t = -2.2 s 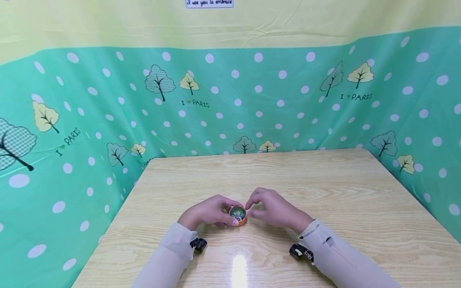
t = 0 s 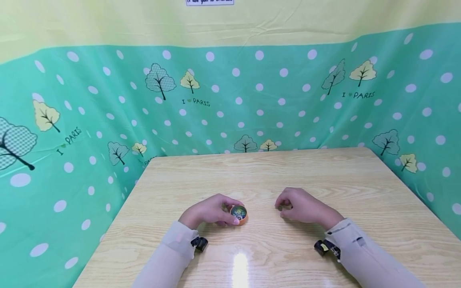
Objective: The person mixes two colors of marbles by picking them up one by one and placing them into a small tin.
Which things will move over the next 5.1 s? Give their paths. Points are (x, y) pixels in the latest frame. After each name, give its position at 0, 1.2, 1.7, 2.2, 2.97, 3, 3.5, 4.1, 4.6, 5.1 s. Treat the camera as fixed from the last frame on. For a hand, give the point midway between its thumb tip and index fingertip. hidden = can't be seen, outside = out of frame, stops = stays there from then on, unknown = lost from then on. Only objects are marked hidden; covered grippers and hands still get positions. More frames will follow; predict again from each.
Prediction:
green glass marble: (279, 208) (279, 209) (275, 207) (271, 205) (263, 202) (263, 202) (256, 201) (251, 204) (246, 206) (242, 209)
right hand: (277, 213) (277, 211) (273, 210) (269, 208) (261, 205) (261, 205) (254, 204) (248, 207) (243, 210) (240, 212)

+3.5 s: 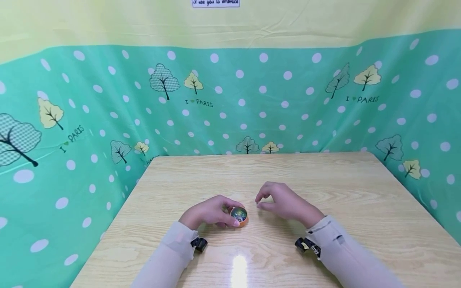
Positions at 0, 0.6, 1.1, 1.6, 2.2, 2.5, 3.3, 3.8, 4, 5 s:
green glass marble: (257, 203) (252, 206) (247, 208) (243, 211) (246, 209) (247, 210) hidden hidden hidden hidden
right hand: (255, 206) (249, 209) (245, 212) (241, 214) (244, 212) (245, 213) (251, 214) (256, 213) (260, 210) (280, 205)

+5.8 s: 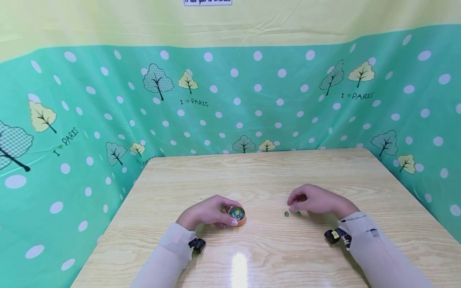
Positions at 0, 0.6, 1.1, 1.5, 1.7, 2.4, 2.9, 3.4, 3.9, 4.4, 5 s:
green glass marble: (298, 214) (298, 213) (296, 210) (298, 209) (299, 208) (301, 206) (296, 200) (281, 198) (268, 197) (259, 197) (252, 199)
right hand: (289, 209) (294, 215) (294, 214) (296, 212) (298, 211) (300, 209) (294, 204) (279, 202) (265, 200) (256, 201) (249, 202)

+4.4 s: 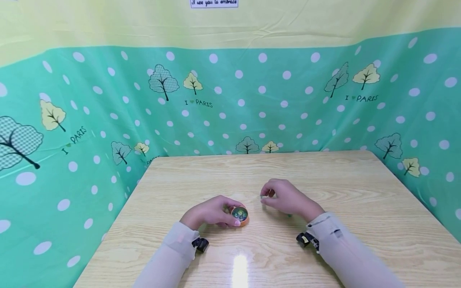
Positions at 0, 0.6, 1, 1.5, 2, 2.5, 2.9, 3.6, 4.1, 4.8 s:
green glass marble: (262, 198) (255, 199) (251, 201) (246, 204) (243, 205) (243, 208) (241, 210) (241, 210) (241, 210) hidden
right hand: (259, 201) (252, 203) (248, 204) (243, 207) (240, 209) (239, 211) stops

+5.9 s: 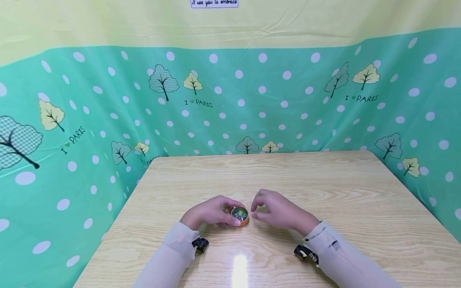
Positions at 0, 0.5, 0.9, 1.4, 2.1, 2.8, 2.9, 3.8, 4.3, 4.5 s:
dark amber glass marble: hidden hidden hidden hidden hidden (301, 210) (303, 209) (301, 203) (295, 201) (293, 201)
right hand: (250, 216) (258, 218) (265, 218) (277, 219) (290, 219) (300, 214) (301, 213) (299, 207) (294, 206) (291, 206)

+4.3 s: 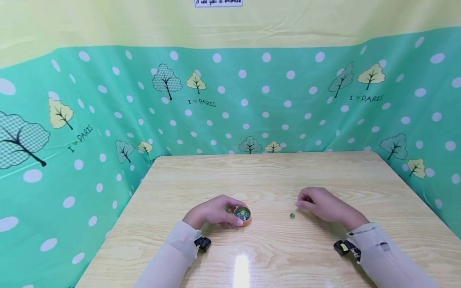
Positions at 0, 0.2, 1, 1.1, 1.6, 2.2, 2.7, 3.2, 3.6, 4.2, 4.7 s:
dark amber glass marble: (298, 202) (295, 201) (280, 199) (278, 198) (270, 200) (261, 201) (256, 202) (252, 205) (250, 208) (247, 211) (246, 212)
right hand: (297, 206) (294, 206) (278, 203) (276, 203) (268, 204) (259, 205) (253, 206) (249, 210) (247, 212) (244, 214) (244, 216)

